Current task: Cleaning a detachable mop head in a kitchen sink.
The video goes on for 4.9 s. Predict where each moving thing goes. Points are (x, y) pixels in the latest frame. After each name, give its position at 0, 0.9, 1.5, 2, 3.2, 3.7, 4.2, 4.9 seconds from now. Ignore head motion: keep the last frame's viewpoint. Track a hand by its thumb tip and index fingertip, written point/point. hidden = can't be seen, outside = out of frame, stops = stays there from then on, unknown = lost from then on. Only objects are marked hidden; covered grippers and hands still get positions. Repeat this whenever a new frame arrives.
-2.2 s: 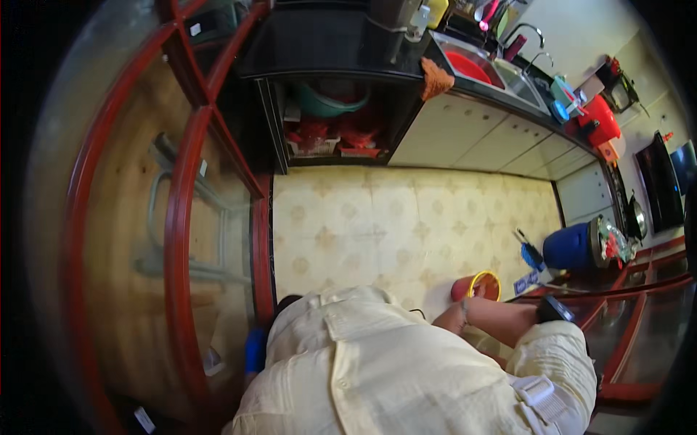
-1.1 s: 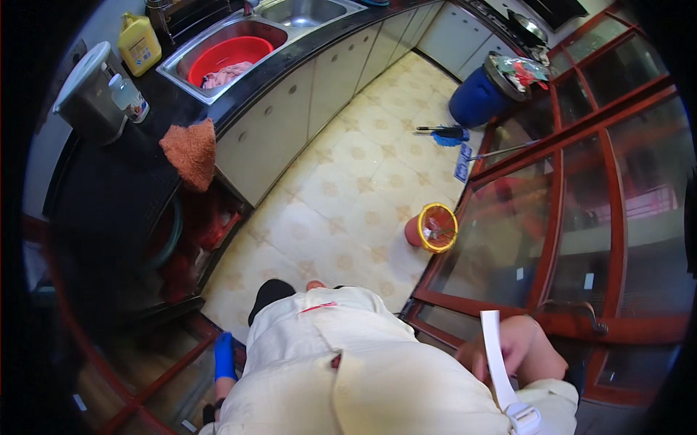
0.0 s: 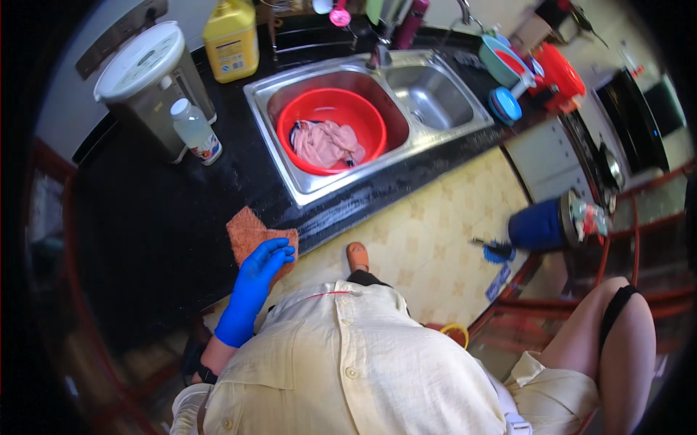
blue shaggy mop head: (499, 252) (499, 252) (499, 252) (499, 252) (466, 232) (428, 260) (343, 314) (349, 339)
black and steel mop handle: (482, 244) (482, 244) (482, 244) (482, 244) (477, 248) (380, 284) (318, 379) (331, 409)
red basin with pink cloth: (331, 132) (331, 132) (331, 132) (331, 132) (331, 132) (331, 132) (320, 140) (331, 133)
left hand: (281, 255)/(287, 243) (307, 215)/(307, 206) (422, 171)/(417, 159) (409, 143)/(405, 128) (463, 176)/(465, 157) (413, 273)/(395, 256) (317, 369)/(287, 374) (319, 409)/(300, 411)
right hand: (618, 396)/(601, 398) (378, 186)/(379, 176) (466, 286)/(463, 288) (474, 246)/(472, 248) (493, 261)/(484, 258) (431, 268)/(403, 267) (350, 133)/(352, 138) (366, 139)/(363, 138)

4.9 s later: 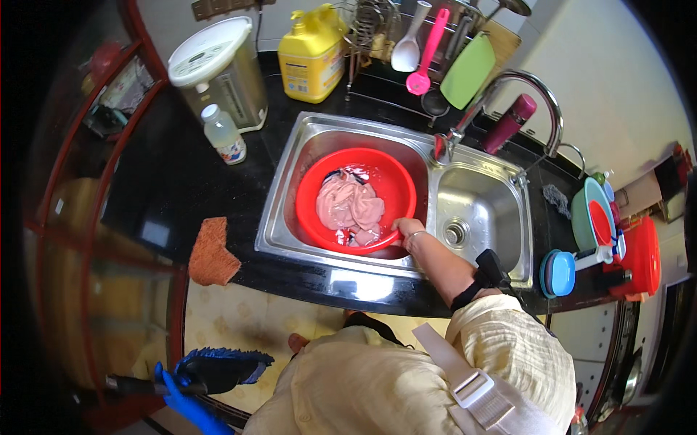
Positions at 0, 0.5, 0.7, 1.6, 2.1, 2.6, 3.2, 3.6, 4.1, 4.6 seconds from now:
blue shaggy mop head: (225, 366) (206, 349) (205, 338) (252, 323) (228, 311) (389, 176) (420, 175) (438, 167) (380, 174) (313, 204)
black and steel mop handle: (174, 387) (170, 362) (167, 349) (176, 326) (150, 318) (185, 197) (278, 132) (310, 132) (231, 143) (156, 216)
red basin with pink cloth: (356, 201) (358, 195) (401, 212) (470, 216) (477, 216) stops
curved chrome faucet spout: (518, 75) (518, 75) (518, 75) (518, 75) (518, 75) (436, 61) (465, 49) stops
chrome faucet lever: (441, 148) (441, 148) (441, 148) (441, 148) (441, 148) (441, 148) (432, 137) (440, 140) stops
left hand: (162, 377)/(156, 368) (132, 358)/(127, 348) (120, 342)/(117, 330) (135, 308)/(136, 292) (81, 302)/(84, 272) (109, 108)/(125, 69) (218, 98)/(232, 98) (274, 103)/(269, 108) (177, 117)/(183, 119) (119, 203)/(123, 201)
right hand: (387, 226)/(387, 223) (409, 233)/(408, 227) (447, 255)/(445, 249) (492, 255)/(490, 252) (530, 214)/(527, 217) (476, 98)/(475, 86) (417, 139)/(424, 129) (428, 140)/(430, 143) (429, 134)/(430, 137) (427, 132)/(433, 134)

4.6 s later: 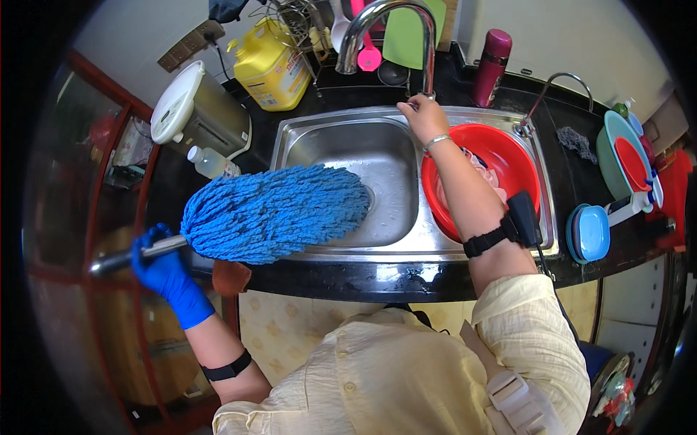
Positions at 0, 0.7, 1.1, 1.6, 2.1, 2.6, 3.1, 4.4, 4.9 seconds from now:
blue shaggy mop head: (274, 212) (273, 232) (278, 237) (317, 221) (318, 213) (340, 169) (353, 156) (350, 161) (362, 149)
black and steel mop handle: (161, 248) (179, 294) (207, 327) (269, 323) (272, 317) (287, 223) (292, 222) (314, 229) (310, 236)
left hand: (136, 245)/(139, 242) (166, 302)/(169, 286) (166, 347)/(179, 325) (274, 347)/(276, 330) (279, 340)/(278, 318) (272, 265)/(267, 234) (280, 268)/(273, 243) (324, 273)/(311, 254) (305, 280)/(295, 259)
right hand: (402, 104)/(413, 103) (343, 198)/(337, 189) (340, 182)/(333, 176) (372, 151)/(372, 153) (410, 119)/(421, 108) (332, 218)/(337, 216) (373, 181)/(376, 183) (355, 227)/(357, 226) (347, 185)/(350, 179)

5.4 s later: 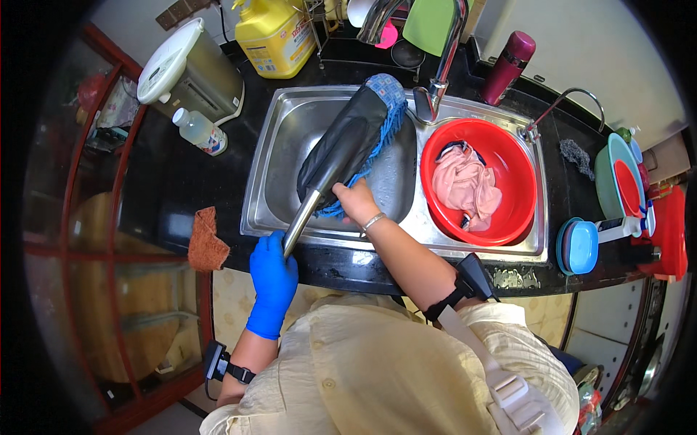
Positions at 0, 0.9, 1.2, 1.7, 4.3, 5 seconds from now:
blue shaggy mop head: (365, 139) (339, 138) (333, 139) (334, 181) (328, 183) (335, 187)
black and steel mop handle: (304, 214) (295, 214) (290, 214) (261, 274) (145, 239) (145, 239)
left hand: (287, 256)/(282, 233) (305, 259)/(298, 240) (304, 259)/(300, 242) (253, 314)/(265, 298) (221, 221)/(213, 199) (260, 222)/(259, 203)
right hand: (337, 185)/(351, 184) (334, 192)/(332, 173) (331, 192)/(332, 162) (353, 166)/(345, 156) (420, 110)/(437, 105) (364, 191)/(386, 163)

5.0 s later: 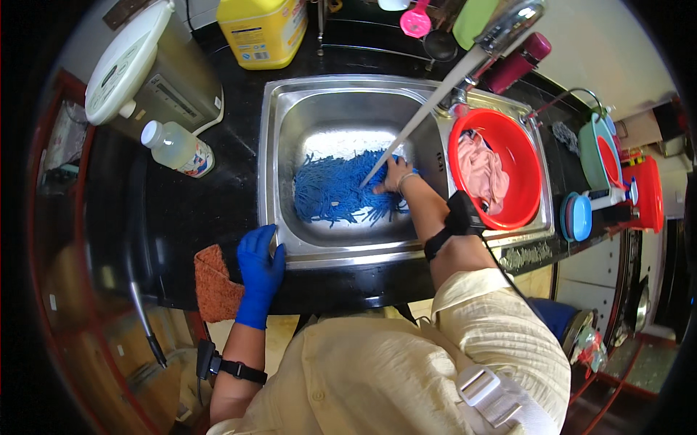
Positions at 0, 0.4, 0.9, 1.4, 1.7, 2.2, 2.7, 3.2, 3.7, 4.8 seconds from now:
blue shaggy mop head: (348, 189) (352, 177) (369, 167) (350, 190) stops
clear plastic bottle with white cap: (179, 149) (179, 149) (179, 149) (179, 149) (179, 149) (179, 149) (179, 149) (198, 152) (388, 212) (422, 248)
left hand: (277, 248)/(273, 227) (280, 246)/(274, 228) (282, 244)/(278, 228) (282, 245)/(278, 230) (283, 247)/(281, 233) (278, 245)/(276, 232) (213, 177)/(170, 179) (220, 152)/(186, 140) (404, 236)/(374, 187) (302, 244)/(293, 224)
right hand: (373, 187)/(389, 154) (390, 154)/(385, 156) (397, 143)/(385, 142) (357, 199)/(366, 198) (382, 164)/(398, 147) (409, 139)/(419, 132) (452, 104)/(468, 108) (395, 192)/(409, 160) (398, 227)/(385, 174) (414, 220)/(417, 234)

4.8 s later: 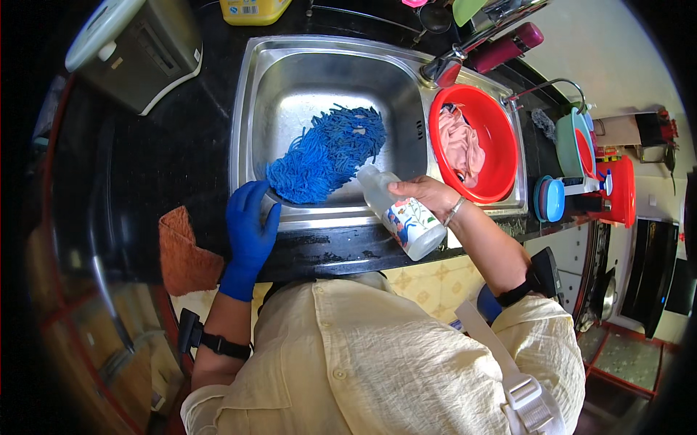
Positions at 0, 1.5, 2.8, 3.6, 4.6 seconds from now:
clear plastic bottle with white cap: (401, 213) (391, 204) (419, 180) (392, 190) (187, 90)
left hand: (274, 207)/(266, 184) (272, 207)/(266, 184) (271, 208)/(266, 186) (269, 206)/(257, 183) (304, 199)/(300, 174)
right hand: (392, 185)/(392, 201) (373, 175)/(379, 193) (404, 157)/(408, 174) (381, 180)/(378, 179) (340, 134)/(359, 111)

